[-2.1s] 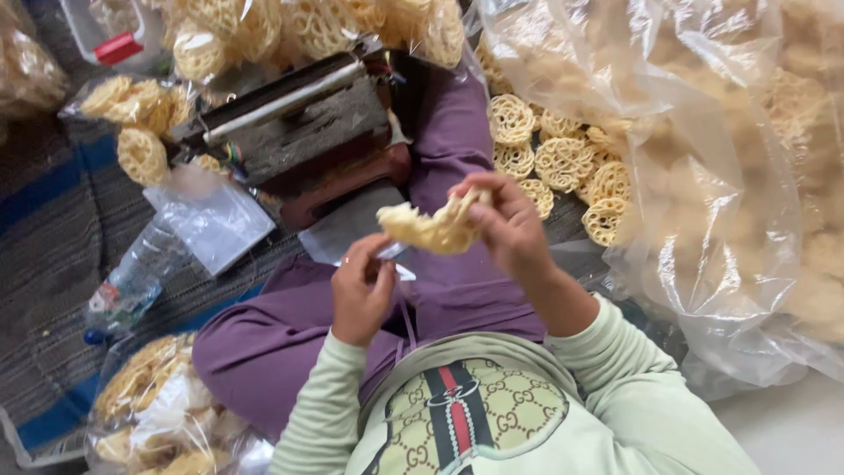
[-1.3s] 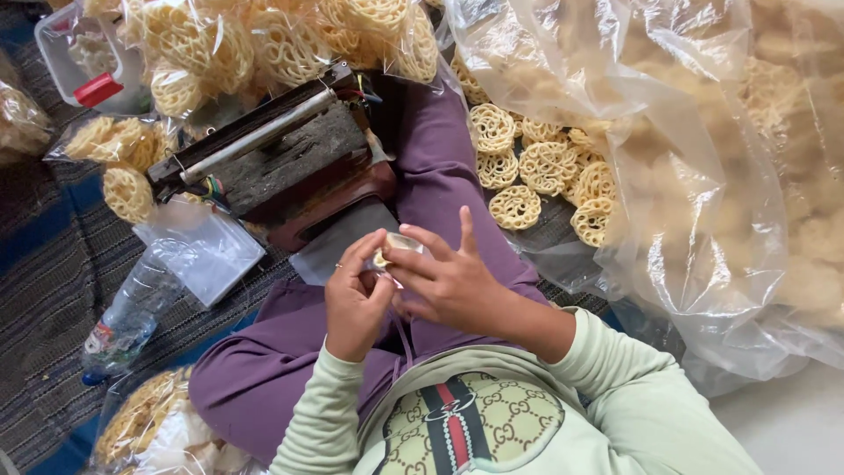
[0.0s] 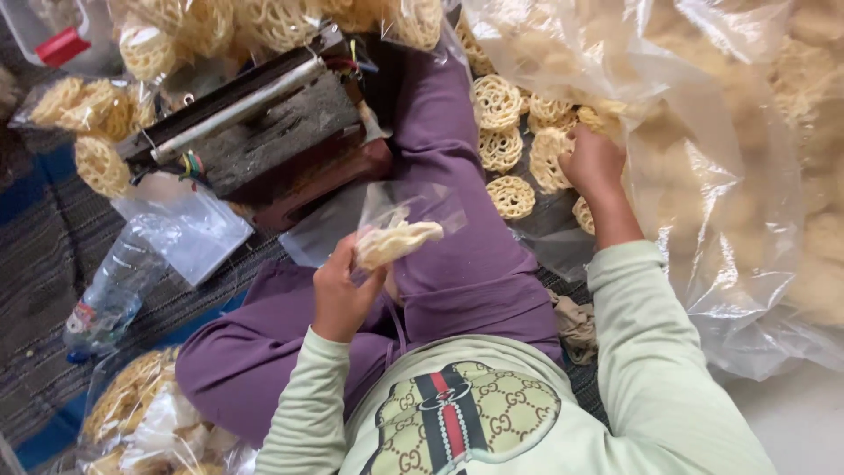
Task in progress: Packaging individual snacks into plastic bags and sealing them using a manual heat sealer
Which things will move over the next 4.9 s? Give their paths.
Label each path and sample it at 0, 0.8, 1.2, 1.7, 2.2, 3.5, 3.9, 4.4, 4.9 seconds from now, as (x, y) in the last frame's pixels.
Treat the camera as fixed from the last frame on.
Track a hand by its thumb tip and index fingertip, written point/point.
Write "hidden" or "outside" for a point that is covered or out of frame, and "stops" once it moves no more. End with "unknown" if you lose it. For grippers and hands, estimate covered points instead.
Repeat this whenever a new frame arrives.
broken lattice cracker: (394, 243) (435, 316) (434, 336) (425, 339) (394, 307) (418, 361) (405, 349) (404, 278) (385, 277)
small clear plastic bag: (406, 227) (430, 309) (434, 326) (428, 321) (392, 287) (417, 346) (403, 331) (397, 232) (381, 247)
pale lattice cracker piece: (551, 158) (444, 306) (429, 321) (432, 308) (362, 264) (398, 331) (390, 325) (368, 245) (334, 274)
left hand: (391, 261)/(371, 235) (429, 337)/(427, 283) (423, 302)/(429, 281) (403, 288)/(415, 268) (335, 228)/(352, 188) (399, 305)/(408, 279) (348, 275)/(383, 254) (374, 233)/(356, 187) (334, 214)/(332, 204)
right hand: (563, 152)/(571, 134) (463, 277)/(450, 263) (440, 299)/(423, 286) (431, 279)/(420, 274) (403, 230)/(398, 211) (426, 321)/(403, 291) (420, 284)/(402, 279) (446, 158)/(441, 135) (435, 191)/(431, 187)

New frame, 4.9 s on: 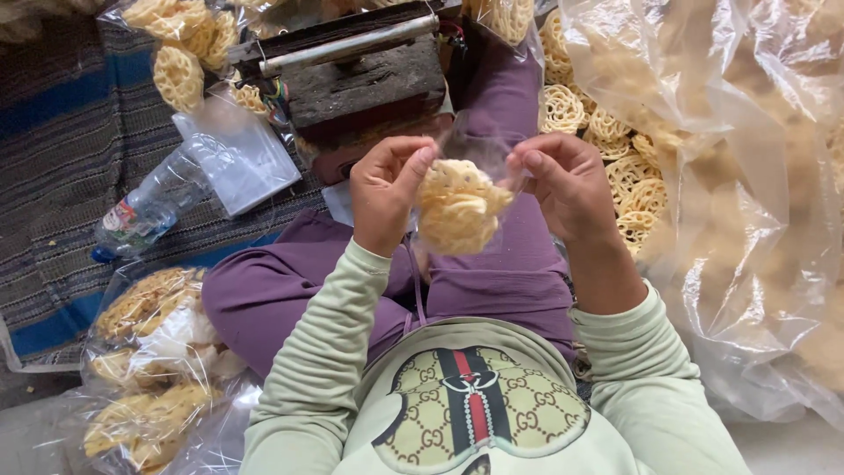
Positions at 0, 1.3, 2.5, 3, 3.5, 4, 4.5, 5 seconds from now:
broken lattice cracker: (458, 224) (389, 141) (405, 209) (422, 256) (435, 310) (401, 294) hidden hidden
small clear plastic bag: (462, 195) (384, 117) (404, 204) (423, 247) (424, 306) (397, 283) hidden hidden
pale lattice cracker piece: (458, 183) (377, 92) (403, 189) (431, 228) (444, 294) (408, 271) hidden hidden
left hand: (432, 151)/(432, 141) (327, 73)/(325, 74) (374, 164)/(375, 166) (357, 230)/(358, 225) (415, 339)/(397, 283) (310, 349)/(313, 250) (386, 202)/(374, 182) (365, 200)/(352, 181)
right hand: (525, 155)/(521, 151) (423, 45)/(426, 48) (399, 163)/(395, 154) (467, 195)/(465, 204) (431, 334)/(439, 254) (435, 286)/(420, 261) (517, 143)/(516, 123) (554, 119)/(565, 129)

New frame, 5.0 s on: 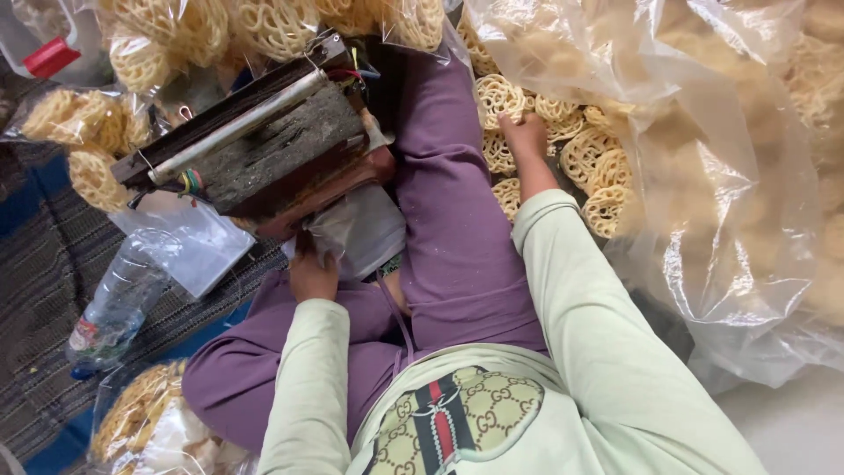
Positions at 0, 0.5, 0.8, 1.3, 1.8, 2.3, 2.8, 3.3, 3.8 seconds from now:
small clear plastic bag: (346, 234) (334, 262) (317, 329) (324, 335) (367, 324) (397, 331) (391, 331) (386, 331) (367, 332)
round lattice cracker: (500, 102) (517, 121) (500, 132) (519, 129) (397, 269) (406, 283) (398, 278) (390, 281) (373, 323)
round lattice cracker: (498, 150) (498, 150) (498, 150) (515, 148) (381, 311) (403, 317) (393, 312) (389, 313) (372, 330)
left hand: (328, 251)/(310, 234) (318, 265)/(290, 250) (290, 303)/(277, 274) (268, 319)/(266, 317) (353, 319)/(349, 294) (396, 338)/(400, 311) (381, 333)/(379, 309) (378, 331)/(379, 309) (364, 323)/(364, 315)
right hand: (499, 114)/(514, 119) (528, 139)/(536, 145) (502, 149)/(516, 153) (523, 154)/(537, 154) (421, 318)/(420, 295) (426, 322)/(420, 304) (415, 327)/(417, 300) (402, 332)/(408, 302) (423, 333)/(401, 343)

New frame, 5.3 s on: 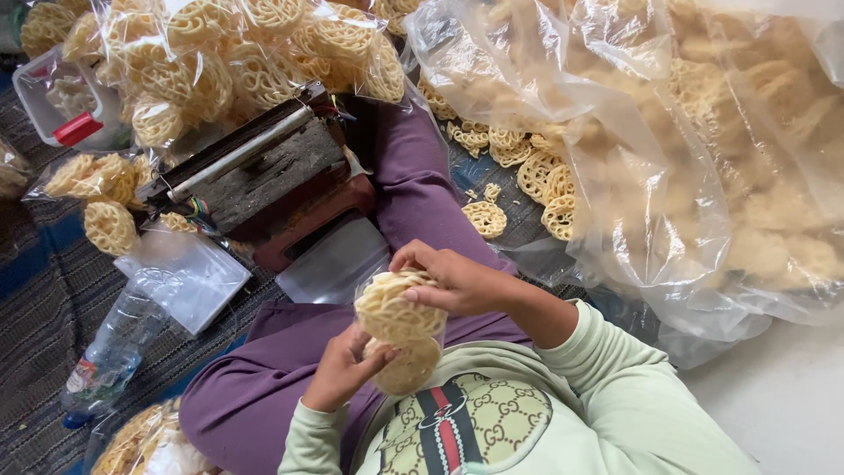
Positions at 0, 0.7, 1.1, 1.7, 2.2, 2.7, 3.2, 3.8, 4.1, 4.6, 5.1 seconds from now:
small clear plastic bag: (400, 346) (400, 351) (399, 342) (399, 354) (369, 327) (367, 290) (351, 270) (317, 246) (292, 200) (297, 192) (293, 218)
round lattice cracker: (400, 305) (404, 330) (400, 337) (402, 362) (377, 330) (370, 298) (352, 275) (321, 247) (295, 201) (299, 194) (296, 223)
round lattice cracker: (404, 364) (406, 379) (404, 377) hidden hidden (357, 267) (344, 259) (314, 234) (314, 230) (319, 229) (305, 249)
left hand: (395, 350)/(392, 318) (395, 354)/(394, 320) (387, 344)/(388, 314) (389, 352)/(395, 319) (363, 333)/(348, 291) (318, 294)/(313, 283) (293, 277)/(290, 279) (268, 256)/(272, 254) (234, 189)/(236, 191) (230, 179)/(230, 182) (220, 213)/(222, 217)
right hand: (406, 296)/(394, 274) (408, 323)/(382, 294) (399, 312)/(401, 312) (400, 329)/(396, 331) (399, 284)/(388, 278) (408, 238)/(402, 237) (403, 227)/(406, 225) (355, 215)/(347, 216) (304, 136)/(305, 134) (309, 127)/(313, 130) (315, 153)/(314, 147)

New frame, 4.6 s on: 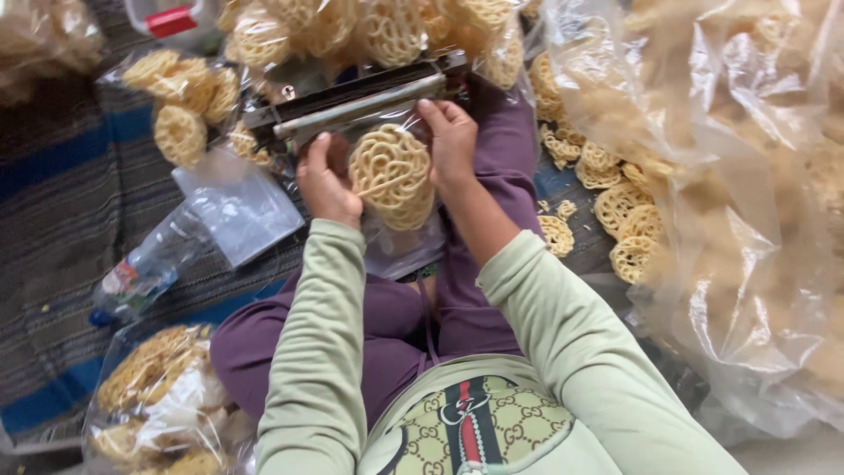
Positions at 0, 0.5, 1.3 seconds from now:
small clear plastic bag: (388, 165) (393, 198) (461, 327)
round lattice cracker: (389, 168) (394, 204) (462, 331)
round lattice cracker: (398, 208) (396, 233) (468, 316)
left hand: (328, 133)/(326, 137) (326, 175)/(327, 179) (414, 316)/(415, 313)
right hand: (420, 101)/(422, 105) (432, 135)/(431, 128) (499, 289)/(491, 297)

